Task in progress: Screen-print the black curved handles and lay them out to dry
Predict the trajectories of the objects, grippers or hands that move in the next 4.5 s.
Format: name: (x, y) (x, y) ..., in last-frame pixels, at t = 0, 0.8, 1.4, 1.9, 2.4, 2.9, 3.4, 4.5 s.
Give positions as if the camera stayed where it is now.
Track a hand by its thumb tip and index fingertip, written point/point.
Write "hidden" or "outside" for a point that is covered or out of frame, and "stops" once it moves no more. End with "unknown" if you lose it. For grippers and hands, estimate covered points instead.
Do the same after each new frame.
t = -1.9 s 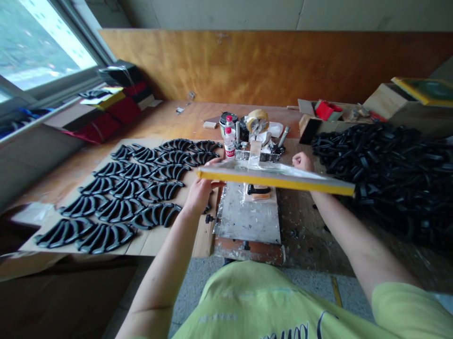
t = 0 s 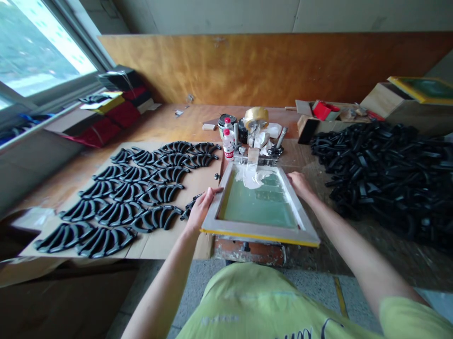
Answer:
yellow-edged screen printing frame: (258, 202) (253, 207) (258, 199) (270, 160) (270, 160) (270, 160) (256, 204) (253, 208)
small wooden squeegee: (253, 157) (249, 186) (254, 150) (254, 150) (254, 150) (254, 150) (254, 150) (253, 192)
black curved handle: hidden hidden hidden (252, 190) (184, 231) (188, 226) stops
black curved handle: hidden hidden hidden (332, 229) (331, 230) (262, 192) hidden hidden
left hand: (213, 189)/(222, 189) (225, 210)/(223, 204) (212, 185)/(221, 185) (239, 191)/(244, 195) (184, 227)/(195, 232) (201, 177)/(206, 181) (216, 190)/(222, 192) (223, 211)/(221, 206)

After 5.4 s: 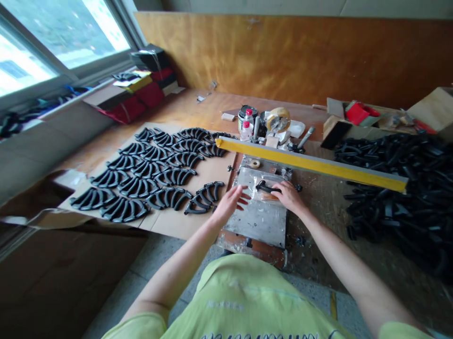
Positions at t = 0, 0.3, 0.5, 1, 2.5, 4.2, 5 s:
black curved handle: (268, 188) (211, 211) (185, 228) (181, 226) (181, 226) (189, 224) (212, 187)
bunch of black curved handles: (207, 196) (207, 196) (202, 197) (200, 196) (191, 178) hidden (214, 161)
left hand: (241, 184)/(246, 185) (205, 209)/(215, 214) (184, 222)/(195, 231) (199, 215)/(196, 210) (203, 195)/(201, 190) (194, 227)/(193, 224) (216, 193)/(216, 194)
right hand: (271, 192)/(270, 191) (216, 214)/(216, 210) (210, 199)/(211, 196) (211, 196)/(213, 193) (203, 189)/(206, 188) (363, 204)/(383, 203) (332, 210)/(333, 209)

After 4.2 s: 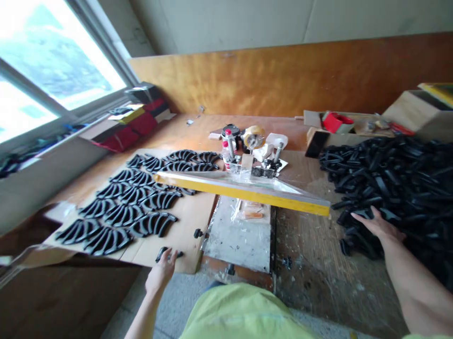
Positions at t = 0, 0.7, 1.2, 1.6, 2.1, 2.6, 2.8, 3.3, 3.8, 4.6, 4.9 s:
yellow-edged screen printing frame: (242, 191) (242, 191) (242, 191) (252, 183) (242, 226) (243, 225) (243, 226) (241, 227) (260, 182) (264, 180) (264, 180)
small wooden squeegee: (246, 164) (246, 164) (246, 164) (246, 164) (240, 184) (232, 208) (232, 214) (215, 197) (200, 178) stops
black curved handle: (168, 253) (194, 209) (195, 212) (187, 214) stops
black curved handle: hidden (322, 224) (245, 207) (249, 208) (249, 208) (249, 208) (249, 208) (249, 208) (249, 208) (183, 215) (171, 220)
black curved handle: hidden hidden hidden hidden hidden hidden hidden hidden hidden (300, 238) (250, 211)
left hand: (173, 256)/(174, 252) (198, 215)/(199, 216) (196, 211)/(198, 205) (179, 174)/(200, 176) (209, 225)/(210, 214) (210, 225)/(211, 216) (209, 225)/(211, 217) (206, 224)/(208, 214) (184, 175)/(200, 174) (195, 212)/(195, 225) (197, 194)/(199, 200)
right hand: (352, 213)/(373, 210) (317, 224)/(319, 222) (248, 211)/(242, 207) (266, 200)/(262, 196) (242, 188)/(241, 181) (245, 209)/(243, 210) (246, 212)/(245, 214) (240, 197)/(236, 188) (265, 200)/(267, 193) (312, 239)/(304, 236) (262, 214)/(258, 210)

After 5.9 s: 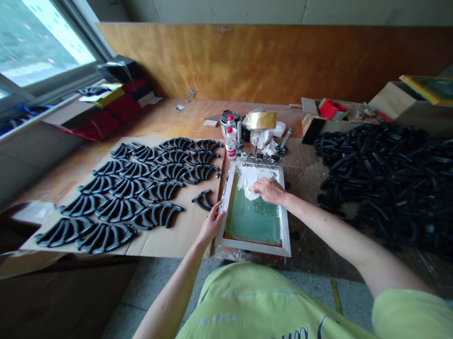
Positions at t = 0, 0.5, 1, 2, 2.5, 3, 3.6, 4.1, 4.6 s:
yellow-edged screen printing frame: (255, 207) (256, 208) (272, 176) (275, 164) (275, 162) (262, 194) (255, 206) (255, 207) (272, 177)
small wooden squeegee: (254, 189) (256, 192) (262, 150) (262, 150) (262, 150) (262, 150) (253, 189) (257, 193) (256, 156)
black curved handle: hidden hidden (260, 192) (197, 208) hidden hidden (195, 209) stops
black curved handle: hidden hidden hidden (312, 198) (257, 198) hidden hidden hidden (187, 217)
left hand: (225, 212)/(221, 203) (224, 210)/(221, 203) (213, 163)/(222, 165) (200, 208)/(202, 221) (212, 155)/(218, 160) (211, 181)/(221, 184) (225, 212)/(221, 205) (225, 212)/(222, 205) (211, 166)/(221, 164)
right hand: (257, 189)/(256, 190) (256, 192)/(254, 191) (294, 168)/(293, 167) (311, 202)/(312, 199) (256, 200)/(250, 196) unknown

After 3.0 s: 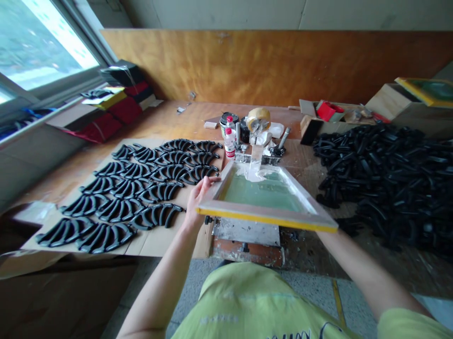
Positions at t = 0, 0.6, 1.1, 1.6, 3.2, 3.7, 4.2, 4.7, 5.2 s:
yellow-edged screen printing frame: (260, 193) (254, 206) (254, 207) (270, 176) (264, 181) (254, 208) (253, 206) (252, 208) (261, 190)
small wooden squeegee: (256, 155) (251, 186) (254, 190) (253, 155) (253, 155) (252, 165) (251, 193) (253, 196) (257, 148)
left hand: (209, 179)/(219, 182) (224, 211)/(220, 204) (224, 211)/(220, 204) (209, 164)/(219, 163) (208, 166)/(221, 169) (224, 208)/(221, 201) (224, 209)/(223, 203) (224, 209)/(223, 203) (208, 176)/(220, 177)

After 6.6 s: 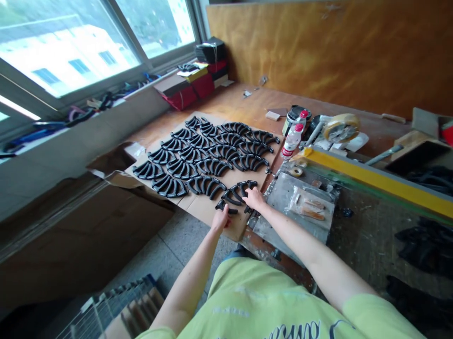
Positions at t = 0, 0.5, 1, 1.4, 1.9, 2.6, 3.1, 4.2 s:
yellow-edged screen printing frame: (368, 176) (368, 176) (368, 176) (368, 176) (368, 176) (368, 176) (330, 222) (304, 220)
small wooden squeegee: (339, 160) (339, 160) (339, 160) (339, 160) (339, 160) (339, 160) (339, 160) (316, 211)
black curved handle: (226, 208) (234, 189) hidden hidden hidden hidden hidden hidden
black curved handle: hidden hidden hidden (430, 302) (395, 282) (318, 208) hidden hidden
bunch of black curved handles: (239, 192) (246, 183) (241, 175) (247, 180) stops
left hand: (229, 203)/(233, 216) (240, 190)/(241, 201) (233, 186)/(237, 189) (235, 194)/(238, 197) (247, 199)/(248, 198) (268, 178)/(265, 177) (278, 179)/(282, 182) (273, 205)/(270, 198)
right hand: (244, 197)/(246, 192) (252, 190)/(255, 188) (243, 187)/(245, 178) (348, 232)/(342, 225) (394, 281)/(404, 282) (310, 208)/(304, 203) unknown

